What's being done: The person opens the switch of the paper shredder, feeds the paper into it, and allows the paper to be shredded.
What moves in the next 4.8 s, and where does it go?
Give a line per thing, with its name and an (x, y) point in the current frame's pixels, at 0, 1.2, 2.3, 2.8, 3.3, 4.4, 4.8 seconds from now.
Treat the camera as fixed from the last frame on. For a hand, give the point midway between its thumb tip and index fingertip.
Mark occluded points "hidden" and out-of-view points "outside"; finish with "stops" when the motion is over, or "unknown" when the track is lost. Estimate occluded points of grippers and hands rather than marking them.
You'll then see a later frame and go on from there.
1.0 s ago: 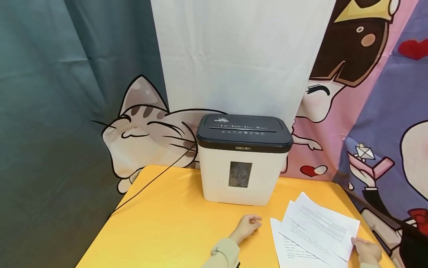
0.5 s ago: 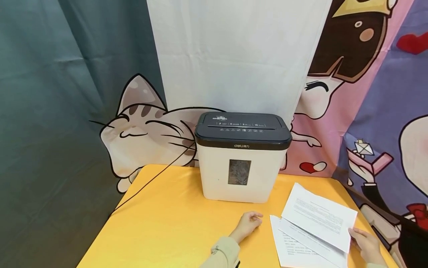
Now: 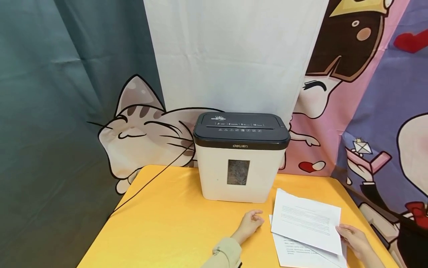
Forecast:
printed half sheet of paper: (306, 221) (272, 215) (251, 206) (248, 197) (246, 183) (242, 143) (245, 128)
left hand: (264, 218) (254, 212) (233, 203) (228, 195) (226, 181) (218, 141) (220, 123)
right hand: (335, 228) (302, 218) (274, 206) (272, 194) (272, 179) (272, 141) (276, 123)

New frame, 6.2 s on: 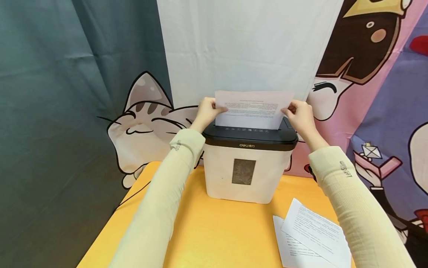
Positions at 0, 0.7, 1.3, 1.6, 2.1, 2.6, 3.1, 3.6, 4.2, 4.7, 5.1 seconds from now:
printed half sheet of paper: (251, 110) (251, 114) (251, 115) (250, 117) (250, 118) (250, 118) (248, 122) (248, 127) hidden hidden hidden
left hand: (227, 107) (225, 115) (223, 114) (222, 117) (222, 118) (221, 119) (220, 121) (223, 120) (222, 122) (221, 127) (212, 127)
right hand: (284, 109) (282, 118) (281, 121) (281, 121) (280, 123) (279, 123) (279, 124) (277, 124) (277, 128) (279, 133) (289, 134)

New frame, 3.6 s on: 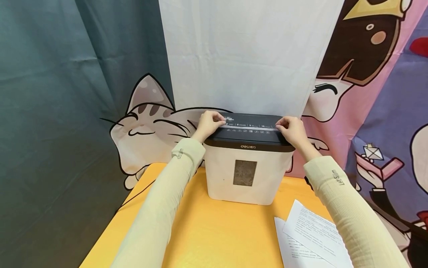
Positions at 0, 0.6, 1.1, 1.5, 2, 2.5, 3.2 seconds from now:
left hand: (225, 121) (224, 123) (223, 128) (213, 128) (215, 144) (228, 170) (244, 193)
right hand: (278, 125) (278, 129) (280, 134) (290, 135) (304, 146) (323, 163) (337, 194)

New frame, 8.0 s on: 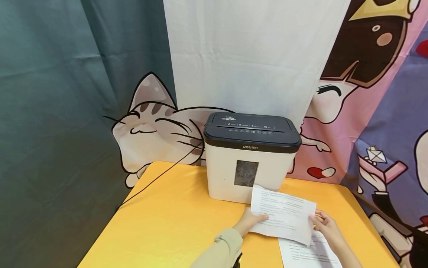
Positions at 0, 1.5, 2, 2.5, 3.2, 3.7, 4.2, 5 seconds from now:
printed half sheet of paper: (282, 215) (258, 200) (257, 187) (258, 172) (264, 148) (268, 124) (264, 107) (258, 109)
left hand: (265, 216) (237, 201) (233, 186) (233, 170) (237, 147) (239, 125) (235, 107) (232, 109)
right hand: (310, 216) (280, 200) (280, 187) (283, 172) (293, 149) (299, 125) (294, 109) (287, 112)

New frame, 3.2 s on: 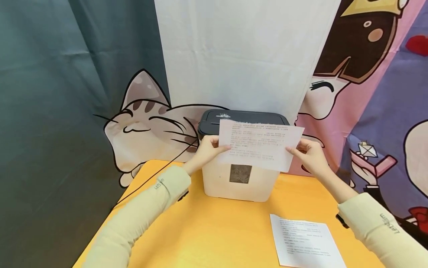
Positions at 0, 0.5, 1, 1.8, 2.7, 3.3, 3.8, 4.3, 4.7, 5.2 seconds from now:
printed half sheet of paper: (258, 145) (261, 121) (258, 104) (251, 106) (248, 111) (248, 112) (248, 113) (247, 115) (246, 120) (246, 124)
left hand: (231, 145) (233, 123) (229, 104) (226, 106) (222, 109) (221, 112) stops
right hand: (287, 146) (292, 122) (288, 106) (281, 109) (277, 114) (277, 119) (277, 122) (278, 121) (278, 122) (273, 120)

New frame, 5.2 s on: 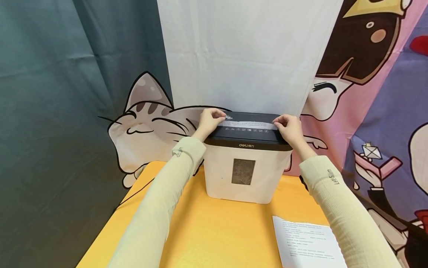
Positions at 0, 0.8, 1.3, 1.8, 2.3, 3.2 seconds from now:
left hand: (224, 116) (222, 116) (219, 118) (221, 126) (219, 138) (228, 179)
right hand: (275, 122) (279, 121) (282, 124) (289, 132) (297, 141) (323, 178)

